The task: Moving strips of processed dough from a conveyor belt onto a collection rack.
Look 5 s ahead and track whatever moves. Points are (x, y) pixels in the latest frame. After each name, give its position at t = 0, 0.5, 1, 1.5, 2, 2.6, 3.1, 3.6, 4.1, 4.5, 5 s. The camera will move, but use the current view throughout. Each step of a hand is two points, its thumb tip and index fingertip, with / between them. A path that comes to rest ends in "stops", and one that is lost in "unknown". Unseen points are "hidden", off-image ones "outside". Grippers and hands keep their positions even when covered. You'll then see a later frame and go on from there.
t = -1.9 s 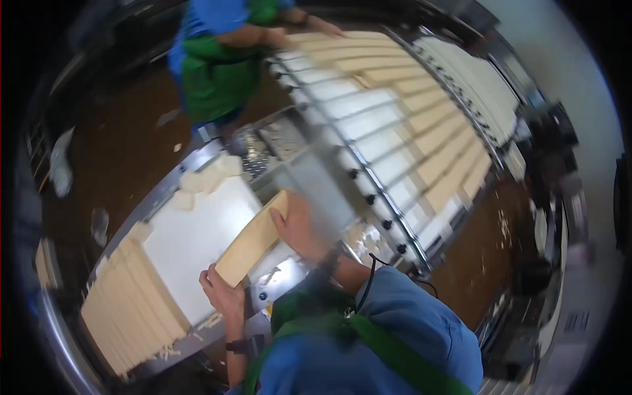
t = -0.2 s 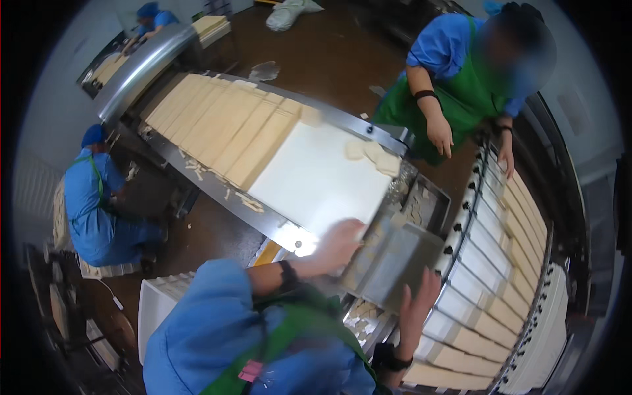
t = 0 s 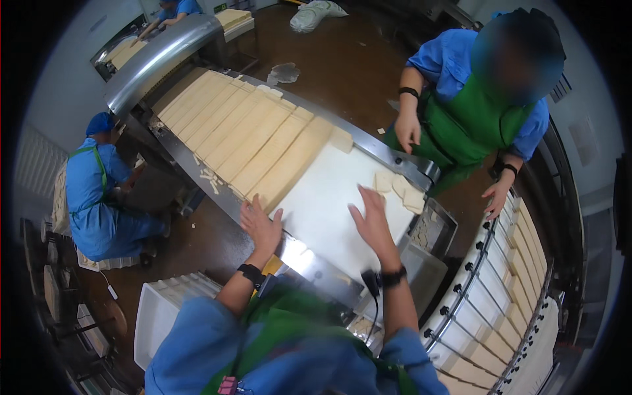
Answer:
long pale dough strip: (291, 163) (308, 169) (301, 181) (351, 223) (435, 259) (479, 303) (495, 312) hidden hidden hidden hidden
long pale dough strip: hidden hidden hidden hidden hidden hidden hidden (287, 157) (283, 157) (300, 168) (335, 198)
left hand: (279, 211)/(258, 195) (288, 206)/(269, 183) (286, 208)/(267, 186) (327, 236)/(326, 197) (417, 262)/(440, 240) (476, 304)/(487, 289) (474, 297)/(485, 287) (312, 211)/(307, 194) (270, 197)/(251, 178) (279, 202)/(263, 179) (290, 214)/(294, 184)
right hand: (351, 207)/(360, 186) (324, 130)/(335, 121) (315, 149)/(320, 142) (387, 212)/(401, 211) (474, 275)/(479, 278) (493, 310)/(495, 317) (498, 309)/(510, 310) (377, 179)/(377, 167) (306, 133)/(312, 118) (324, 140)/(334, 135) (361, 193)/(370, 194)

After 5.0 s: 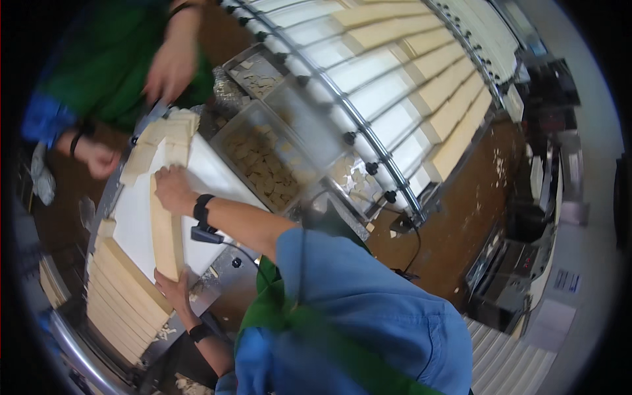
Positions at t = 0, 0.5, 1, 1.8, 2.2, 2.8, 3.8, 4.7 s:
long pale dough strip: (166, 227) (217, 159) (357, 72) (370, 66) (376, 66) (392, 63) (392, 63) hidden
left hand: (185, 270)/(157, 264) (204, 219)/(173, 210) (332, 105)/(323, 66) (353, 96)/(339, 62) (348, 75)/(339, 54) (254, 145)/(244, 136) (372, 237)/(377, 232) (493, 324)/(510, 298)
right hand: (162, 195)/(165, 183) (235, 116)/(251, 94) (384, 48)/(392, 49) (392, 45)/(404, 55) (388, 49)/(394, 51) (197, 100)/(201, 87) (138, 271)/(144, 256) (266, 370)/(235, 359)

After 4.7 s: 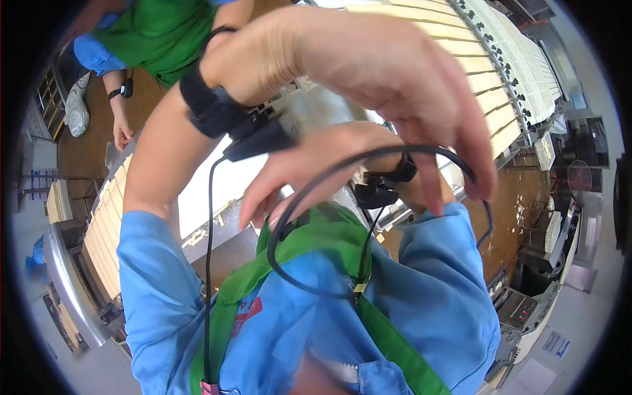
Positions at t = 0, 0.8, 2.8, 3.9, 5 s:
left hand: (461, 139)/(493, 191) (368, 262)/(412, 243) (370, 340)/(397, 356) (378, 301)/(406, 302) (490, 352)/(510, 324)
right hand: (254, 244)/(227, 239) (507, 348)/(494, 319) (374, 251)/(383, 243) (363, 252)/(363, 249) (362, 237)/(355, 235)

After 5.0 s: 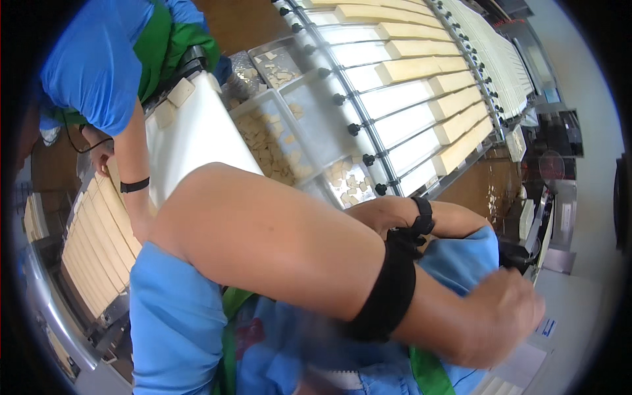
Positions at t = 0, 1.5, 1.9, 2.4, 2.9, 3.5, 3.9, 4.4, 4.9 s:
long pale dough strip: hidden (135, 203) (135, 203) (135, 203) (140, 196) (181, 157) (197, 156) (375, 96) (422, 88)
left hand: (486, 333)/(500, 306) (376, 356)/(374, 336) (377, 309)/(400, 288) (178, 242)/(160, 254) (172, 222)/(151, 238) (192, 202)/(162, 198) (195, 201)/(169, 186) (337, 122)/(338, 86) (405, 105)/(404, 78)
right hand: (348, 236)/(340, 235) (347, 220)/(341, 221) (329, 181)/(323, 184) (169, 141)/(163, 135) (122, 166)/(121, 152) (186, 111)/(194, 96) (207, 120)/(220, 104) (408, 80)/(414, 80) (425, 89)/(441, 86)

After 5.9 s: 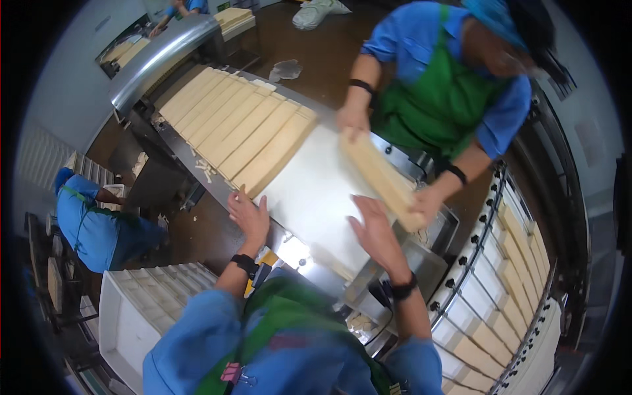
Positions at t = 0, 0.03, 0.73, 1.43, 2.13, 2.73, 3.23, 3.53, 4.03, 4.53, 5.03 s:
long pale dough strip: (278, 153) (278, 153) (280, 156) (334, 203) (439, 359) (460, 369) hidden hidden hidden hidden hidden
long pale dough strip: hidden hidden hidden hidden hidden hidden (263, 144) (263, 144) (269, 151) (273, 153) (308, 187)
left hand: (272, 202)/(255, 186) (263, 197)/(243, 182) (269, 191)/(247, 173) (296, 220)/(298, 190) (418, 361)/(444, 344) (427, 344)/(448, 339) (344, 249)/(354, 238) (237, 196)/(225, 188) (252, 182)/(232, 167) (258, 184)/(238, 167) (271, 211)/(267, 180)
right hand: (360, 221)/(364, 201) (335, 207)/(337, 187) (299, 127)/(310, 123) (363, 204)/(379, 208) (459, 360)/(456, 366) (427, 345)/(450, 346) (439, 307)/(463, 297) (315, 201)/(319, 171) (287, 128)/(296, 119) (287, 123)/(297, 114) (343, 174)/(358, 179)

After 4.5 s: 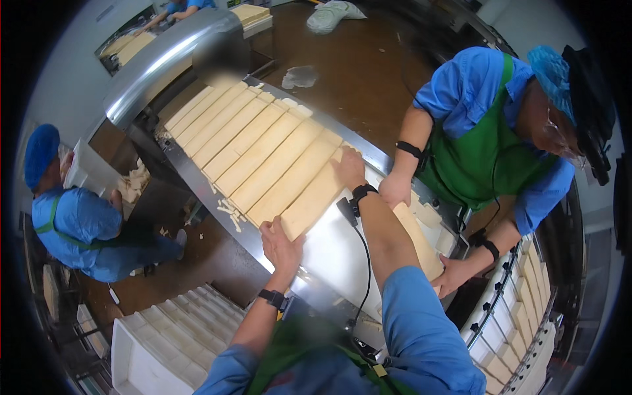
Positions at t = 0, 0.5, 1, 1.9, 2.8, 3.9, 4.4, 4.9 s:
long pale dough strip: (316, 197) (357, 241) (390, 277) outside outside hidden hidden hidden
long pale dough strip: (294, 178) (294, 178) (294, 178) (294, 178) (294, 178) (323, 205) (330, 212) (362, 261)
left hand: (303, 238)/(278, 217) (318, 268)/(316, 236) (347, 279)/(357, 253) outside/(445, 394) outside (308, 249)/(288, 228) (317, 249)/(297, 226) (335, 275)/(341, 246)
right hand: (331, 161)/(343, 150) (392, 227)/(404, 231) (425, 283)/(437, 285) outside outside (351, 171)/(363, 158) (348, 176)/(341, 166) (405, 263)/(416, 265)

